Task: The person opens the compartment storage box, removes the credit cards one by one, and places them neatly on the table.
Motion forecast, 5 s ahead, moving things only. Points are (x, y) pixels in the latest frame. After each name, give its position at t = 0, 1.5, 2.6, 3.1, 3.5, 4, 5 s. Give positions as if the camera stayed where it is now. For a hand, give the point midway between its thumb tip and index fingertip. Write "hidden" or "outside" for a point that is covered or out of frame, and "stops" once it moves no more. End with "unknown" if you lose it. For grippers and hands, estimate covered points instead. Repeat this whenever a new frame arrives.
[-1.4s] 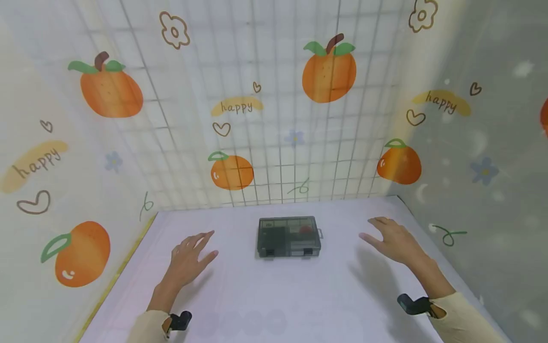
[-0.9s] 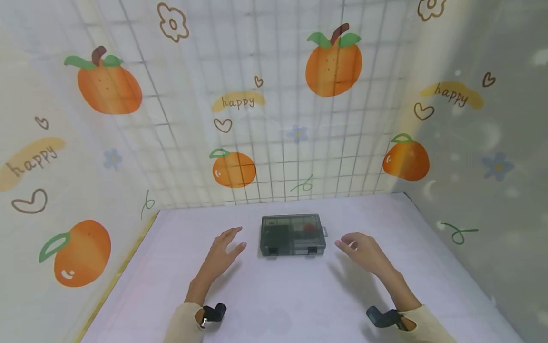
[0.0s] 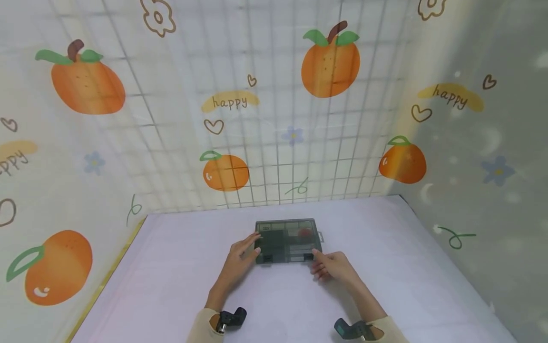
right hand: (311, 258) (280, 263) (270, 267) (305, 248) (314, 247) (315, 238) (313, 197)

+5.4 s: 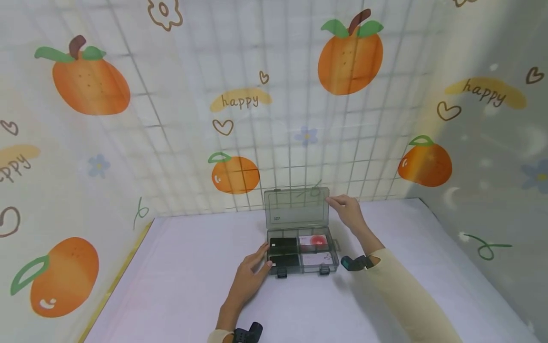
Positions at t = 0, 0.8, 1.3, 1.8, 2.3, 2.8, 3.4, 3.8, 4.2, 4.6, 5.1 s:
right hand: (325, 199) (323, 220) (327, 213) (313, 236) (298, 255) (296, 257) (296, 256) stops

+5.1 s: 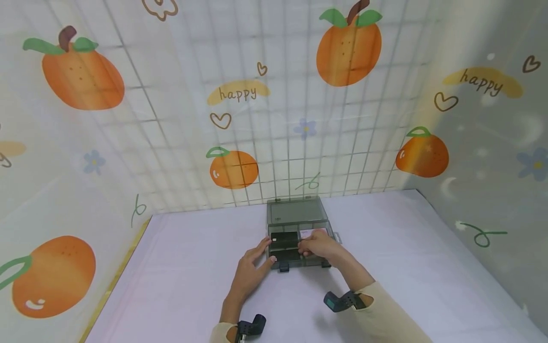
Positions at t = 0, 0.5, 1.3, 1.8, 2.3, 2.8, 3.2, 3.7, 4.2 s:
black credit card: (286, 254) (286, 254) (286, 254) (286, 254) (286, 252) (285, 250) (293, 243) (301, 246) (298, 265)
right hand: (297, 247) (297, 245) (298, 247) (298, 244) (298, 244) (291, 246) (303, 239) (313, 243) (310, 260)

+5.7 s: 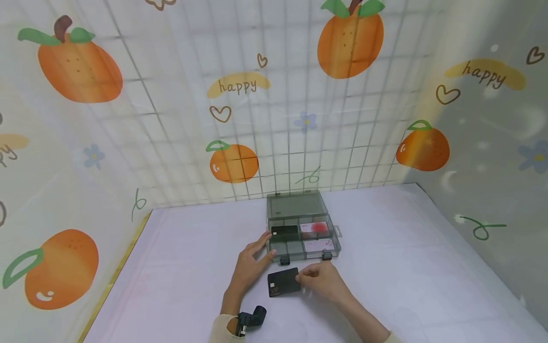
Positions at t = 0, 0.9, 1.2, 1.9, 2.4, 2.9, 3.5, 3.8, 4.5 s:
right hand: (294, 278) (297, 281) (300, 282) (308, 245) (302, 224) (297, 223) (295, 225) stops

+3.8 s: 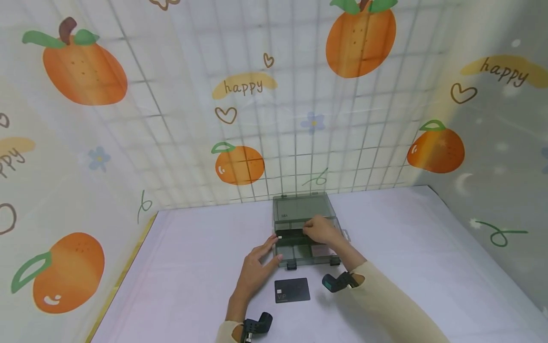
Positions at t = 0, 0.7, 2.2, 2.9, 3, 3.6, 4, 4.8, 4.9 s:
black credit card: (290, 235) (291, 235) (291, 233) (290, 227) (292, 225) (304, 222) (314, 223) (327, 234) (328, 236)
right hand: (301, 229) (301, 230) (302, 224) (298, 223) (299, 221) (314, 217) (325, 218) (338, 230) (339, 231)

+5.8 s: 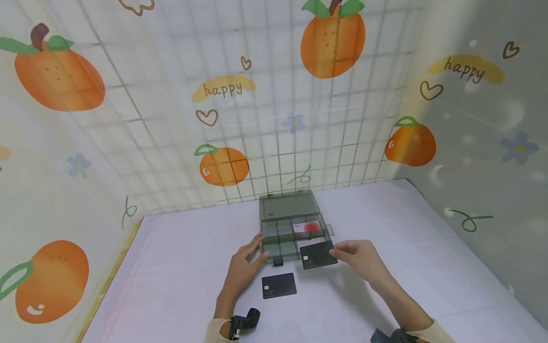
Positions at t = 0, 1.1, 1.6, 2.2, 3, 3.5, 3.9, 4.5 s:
black credit card: (318, 254) (317, 272) (317, 277) stops
right hand: (329, 250) (327, 267) (327, 273) (329, 278) (331, 270) (331, 239) (324, 232) (324, 234)

